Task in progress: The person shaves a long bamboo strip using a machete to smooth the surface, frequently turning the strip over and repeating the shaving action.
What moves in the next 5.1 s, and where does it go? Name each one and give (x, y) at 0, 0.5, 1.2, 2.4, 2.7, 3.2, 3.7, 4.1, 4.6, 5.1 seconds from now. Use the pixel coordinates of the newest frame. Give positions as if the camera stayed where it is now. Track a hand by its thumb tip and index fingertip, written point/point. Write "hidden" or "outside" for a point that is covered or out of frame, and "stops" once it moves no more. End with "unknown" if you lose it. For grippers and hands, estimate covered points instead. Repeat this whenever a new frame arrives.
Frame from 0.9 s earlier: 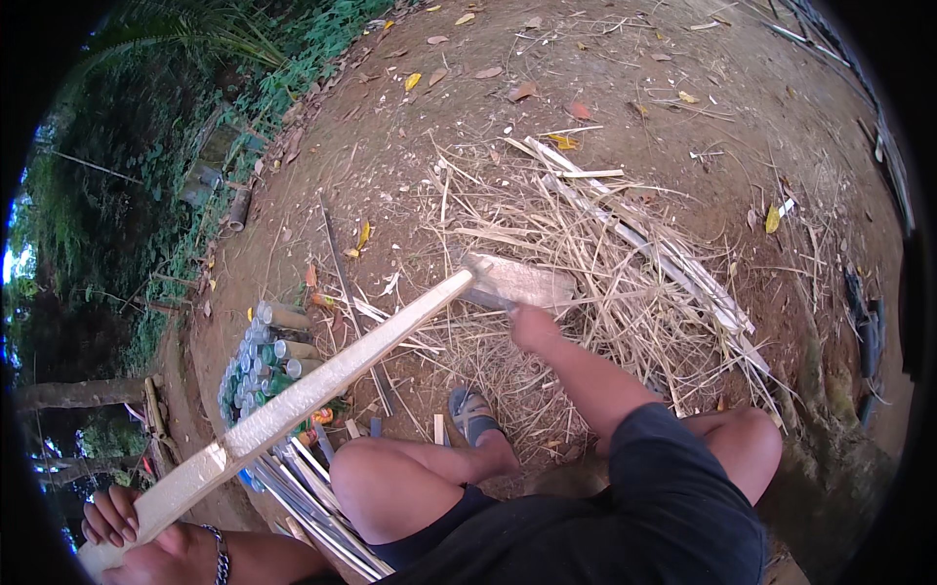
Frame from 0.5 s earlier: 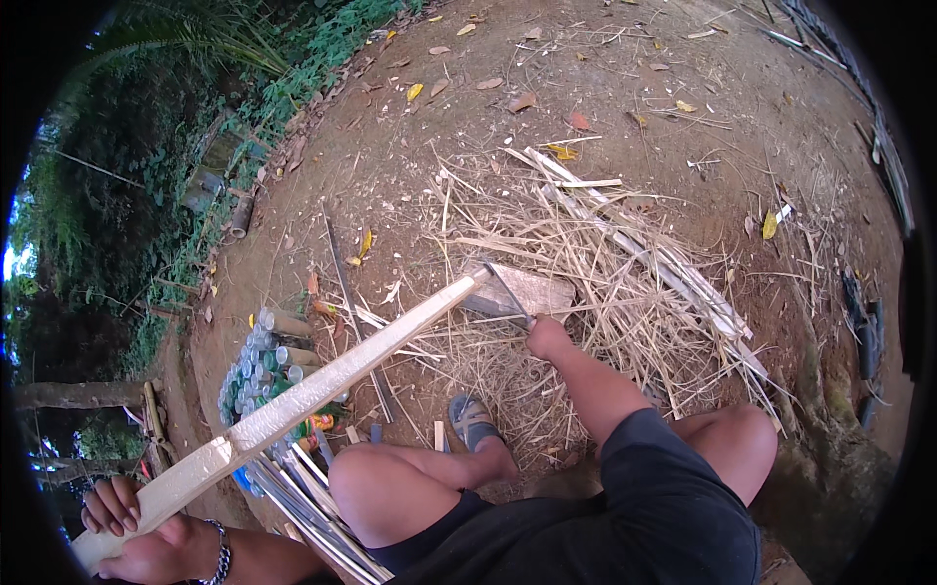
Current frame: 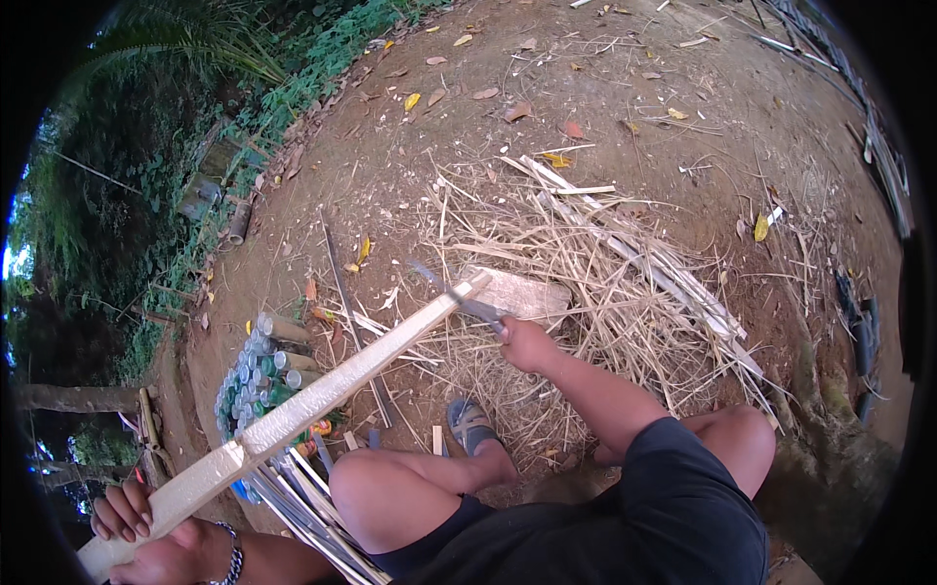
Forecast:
long bamboo strip: (297, 409) (285, 410) (271, 444) (287, 375) (283, 371) (274, 415) (277, 436) (288, 423) (291, 385) (295, 369)
machete with red handle: (468, 304) (514, 302) (357, 370) (521, 295) (509, 299) (337, 359) (465, 326) (465, 314) (456, 296) (468, 297)
right hand: (510, 338)/(512, 329) (517, 344)/(522, 339) (438, 424)/(434, 406) (534, 325)/(538, 320) (516, 328)/(522, 326) (420, 414)/(415, 391) (482, 377)/(487, 370) (489, 371)/(490, 359) (495, 339)/(494, 328) (512, 323)/(514, 320)

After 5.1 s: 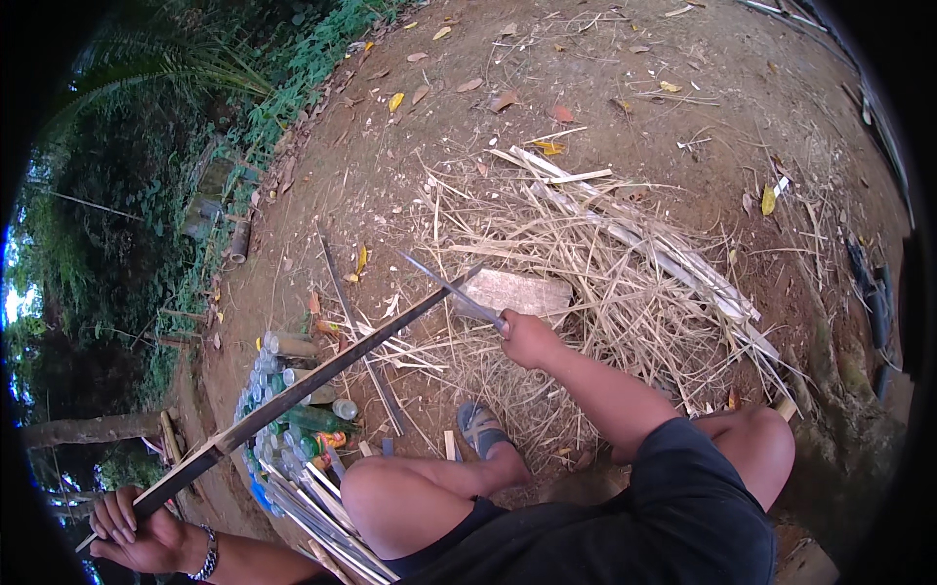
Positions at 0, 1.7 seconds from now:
long bamboo strip: (290, 396) (347, 462)
machete with red handle: (466, 300) (563, 271)
right hand: (512, 323)/(516, 319) (531, 303)/(531, 307)

